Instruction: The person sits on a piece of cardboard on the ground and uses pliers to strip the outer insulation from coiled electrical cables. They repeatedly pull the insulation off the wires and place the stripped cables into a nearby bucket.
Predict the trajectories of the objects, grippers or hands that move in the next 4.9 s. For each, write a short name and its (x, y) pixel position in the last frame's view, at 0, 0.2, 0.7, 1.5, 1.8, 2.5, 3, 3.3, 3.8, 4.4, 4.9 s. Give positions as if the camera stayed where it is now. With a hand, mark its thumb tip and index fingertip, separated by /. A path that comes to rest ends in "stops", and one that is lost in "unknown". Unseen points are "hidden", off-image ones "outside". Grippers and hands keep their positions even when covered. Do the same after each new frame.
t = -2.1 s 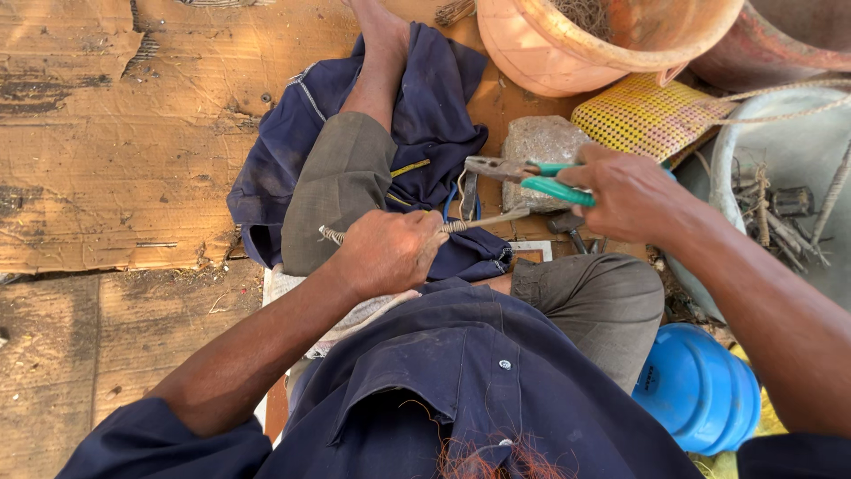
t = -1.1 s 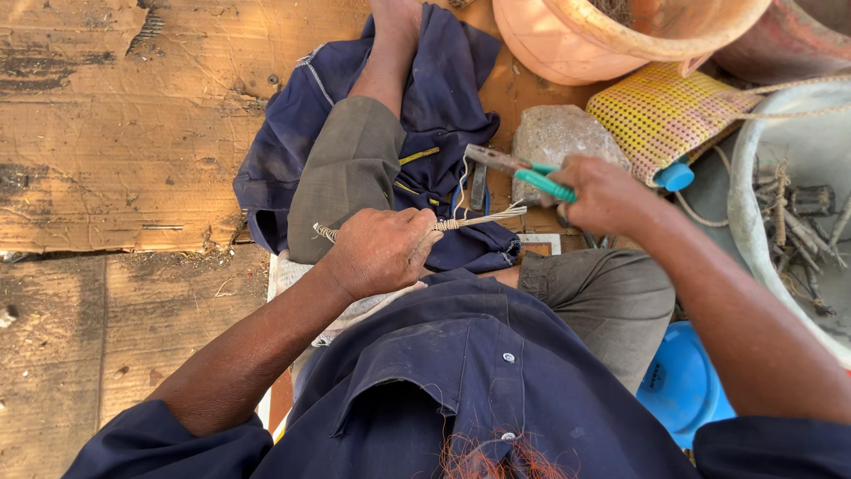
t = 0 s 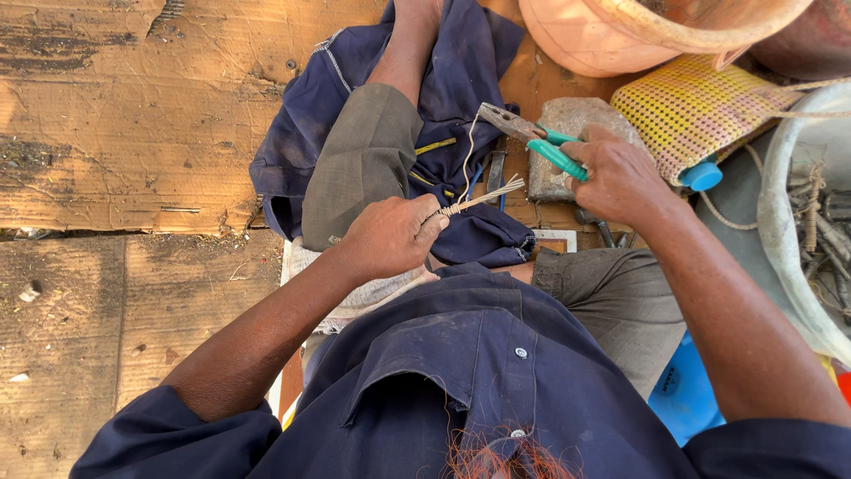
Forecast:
coiled wire cable: (436, 216) (442, 204) (456, 207) (451, 228) (452, 229) (455, 200) (480, 208) (487, 208) stops
green-handled pliers: (536, 138) (548, 161) (513, 240) (511, 246) (512, 251) (511, 232) (531, 238) stops
left hand: (446, 223)/(426, 231) (446, 211)/(442, 231) (453, 213)/(462, 237) (462, 229)/(467, 244) (448, 228)/(468, 247) (457, 222)/(443, 221) (462, 208)/(486, 235) (477, 213)/(491, 234) (473, 205)/(474, 217) (477, 216)/(479, 225) (466, 196)/(492, 225)
right hand: (574, 184)/(569, 170) (566, 212)/(567, 192) (515, 283)/(504, 256) (514, 284)/(511, 257) (513, 288)/(514, 270) (509, 276)/(518, 269) (523, 285)/(531, 278) (519, 285)/(530, 283) (516, 274)/(525, 273) stops

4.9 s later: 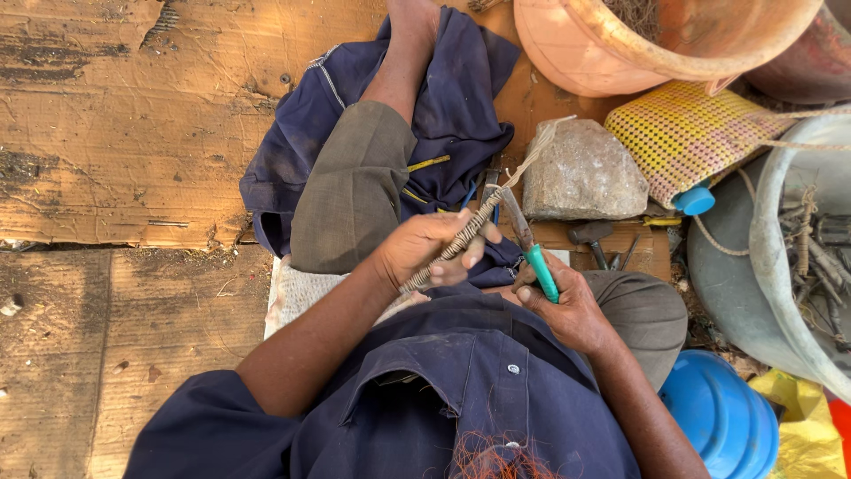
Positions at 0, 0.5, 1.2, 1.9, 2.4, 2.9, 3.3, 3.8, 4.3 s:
coiled wire cable: (481, 216) (479, 208) (483, 216) (488, 234) (479, 220) (461, 215) (436, 201) (429, 199) (437, 211)
green-handled pliers: (529, 246) (515, 235) (519, 248) (518, 258) (516, 233) (549, 232) (549, 293) (547, 263) (526, 267)
left hand: (463, 209)/(489, 238) (481, 214)/(473, 211) (480, 228)/(479, 234) (477, 234)/(492, 254) (459, 232)/(463, 219) (451, 229)/(446, 216) (430, 218)/(427, 211) (429, 211)/(415, 211) (439, 221)/(420, 227)
right hand: (514, 294)/(520, 292) (501, 280)/(510, 279) (507, 295)/(514, 297) (511, 306)/(518, 307) (512, 278)/(523, 279) (565, 283)/(571, 278) (564, 341)/(574, 331) (560, 309)/(556, 284) (540, 312)/(532, 281)

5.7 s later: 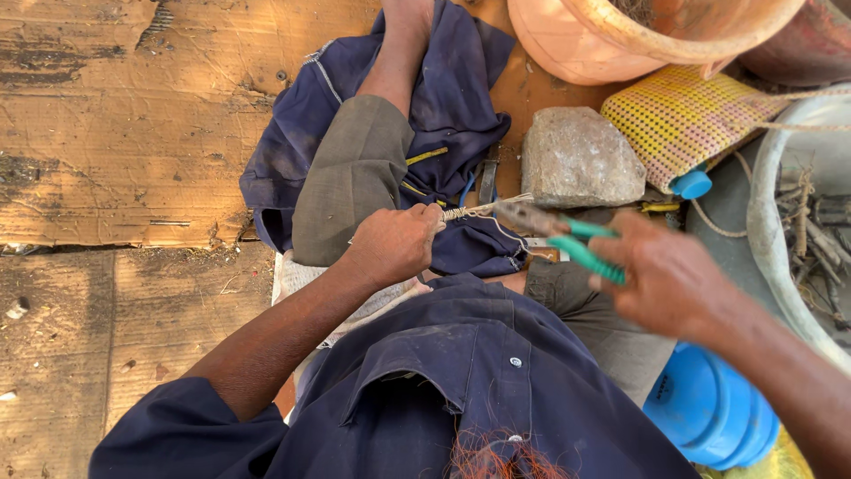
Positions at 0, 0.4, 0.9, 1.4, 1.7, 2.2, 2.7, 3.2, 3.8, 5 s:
coiled wire cable: (441, 217) (447, 222) (443, 208) (450, 211) (463, 230) (466, 237) (464, 242) (466, 212) (481, 214) (482, 209)
green-handled pliers: (556, 233) (546, 224) (555, 283) (561, 277) (540, 272) (526, 267) (523, 270) (518, 251) (535, 255) (530, 249)
left hand: (436, 232)/(425, 226) (444, 234)/(432, 230) (444, 214)/(443, 228) (448, 230)/(452, 231) (465, 248)/(460, 246) (473, 254)/(465, 252) (455, 244)/(470, 265) (452, 231)/(454, 216) (471, 216)/(483, 241) (476, 217)/(472, 213)
right hand: (589, 286)/(596, 269) (567, 265)/(576, 266) (575, 335)/(581, 326) (570, 327)/(569, 291) (545, 321)/(543, 282) (532, 309)/(532, 270) (526, 308)/(527, 284) (518, 300)/(531, 294) (526, 299)/(531, 288) (525, 291)/(533, 285)

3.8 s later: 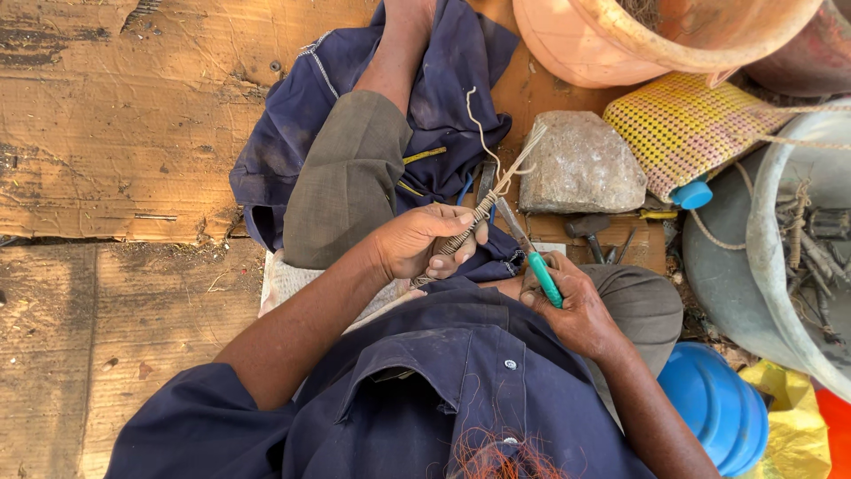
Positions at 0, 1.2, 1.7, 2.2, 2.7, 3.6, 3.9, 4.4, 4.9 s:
coiled wire cable: (479, 213) (479, 206) (463, 235) (447, 222) (451, 241) (446, 267) (448, 278) (451, 284) (400, 185)
green-handled pliers: (532, 254) (528, 249) (534, 214) (529, 197) (526, 215) (523, 240) (521, 247) (519, 240) (495, 231)
left hand: (468, 215)/(479, 240) (473, 215)/(469, 211) (435, 249)/(453, 229) (424, 233)/(440, 217) (447, 277)/(438, 237) (434, 276)/(429, 268) (432, 291)/(431, 290) (434, 285)/(432, 286) (395, 201)/(405, 192)
right hand: (522, 299)/(527, 288) (522, 291)/(530, 285) (588, 246)/(570, 222) (569, 242)/(564, 220) (575, 254)/(573, 239) (578, 277)/(550, 257) (580, 290)/(540, 274) (563, 284)/(528, 280) (503, 266)/(518, 255)

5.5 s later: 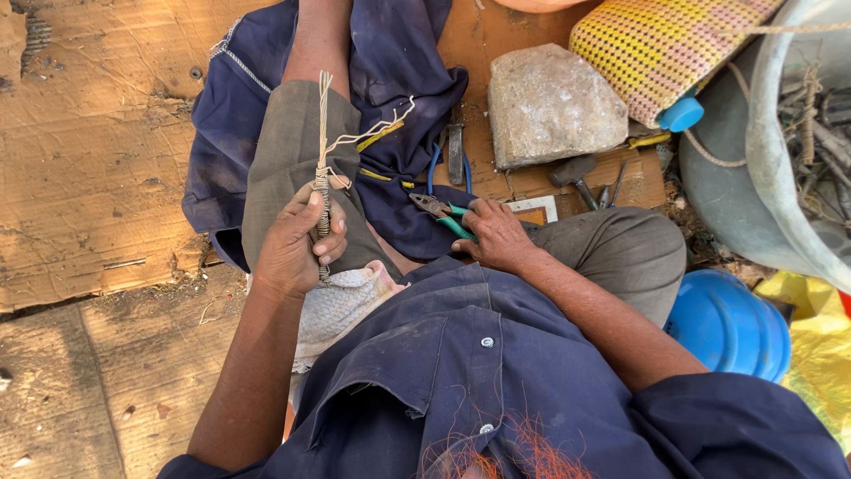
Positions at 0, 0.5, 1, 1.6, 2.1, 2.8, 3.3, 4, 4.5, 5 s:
coiled wire cable: (322, 184) (326, 186) (332, 196) (321, 193) (357, 200) (385, 191) (410, 192) (417, 198) stops
yellow-handled cutters: (378, 142) (366, 157) (379, 199) (439, 200) (432, 233) (438, 240) (462, 220) (448, 218) stops
left hand: (312, 192)/(340, 183) (310, 194)/(348, 192) (320, 201)/(350, 205) (310, 201)/(343, 203) (342, 203)/(370, 219) (376, 179)/(395, 191) (404, 178)/(429, 178) (411, 189)/(425, 197) stops
right hand: (455, 247)/(463, 219) (389, 172)/(376, 148) (377, 169)/(374, 158) (454, 211)/(441, 210) (472, 261)/(462, 264) (434, 284)/(430, 267) (450, 250)/(465, 226) (438, 230)/(448, 235) stops

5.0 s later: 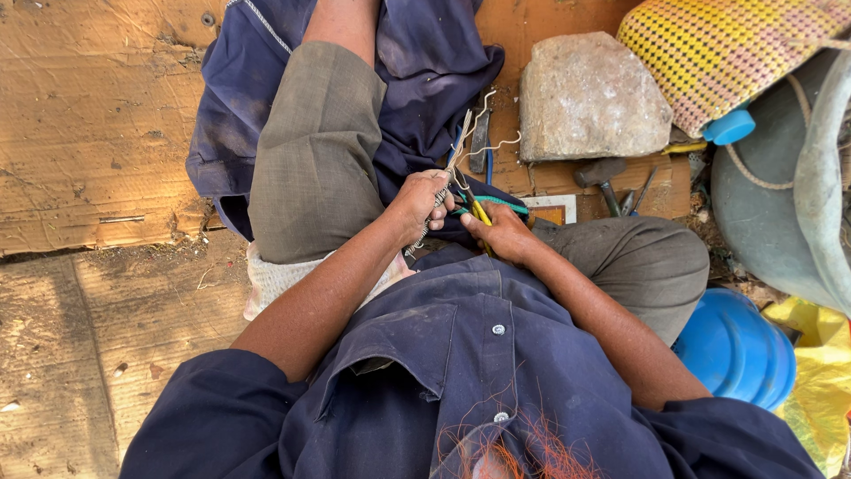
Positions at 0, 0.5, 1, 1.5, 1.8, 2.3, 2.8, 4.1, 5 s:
coiled wire cable: (443, 186) (446, 188) (445, 188) (443, 183) (439, 174) (446, 185) (447, 185) (445, 175) (411, 189)
yellow-handled cutters: (476, 208) (476, 210) (483, 212) (486, 206) (495, 211) (494, 214) (495, 211) (503, 204) (455, 123)
left hand: (443, 174)/(455, 185) (446, 174)/(455, 186) (446, 173)/(457, 179) (442, 169)/(458, 172) (442, 167)/(452, 172) (455, 182)/(454, 180) (456, 183)/(454, 184) (451, 171)/(456, 178) (401, 200)/(418, 210)
right hand: (462, 220)/(473, 225) (462, 232)/(469, 228) (463, 222)/(465, 229) (467, 227)/(461, 225) (475, 230)/(481, 226) (471, 227)/(477, 232) (472, 223)/(475, 232) (475, 218)/(473, 218) (474, 203)/(486, 186)

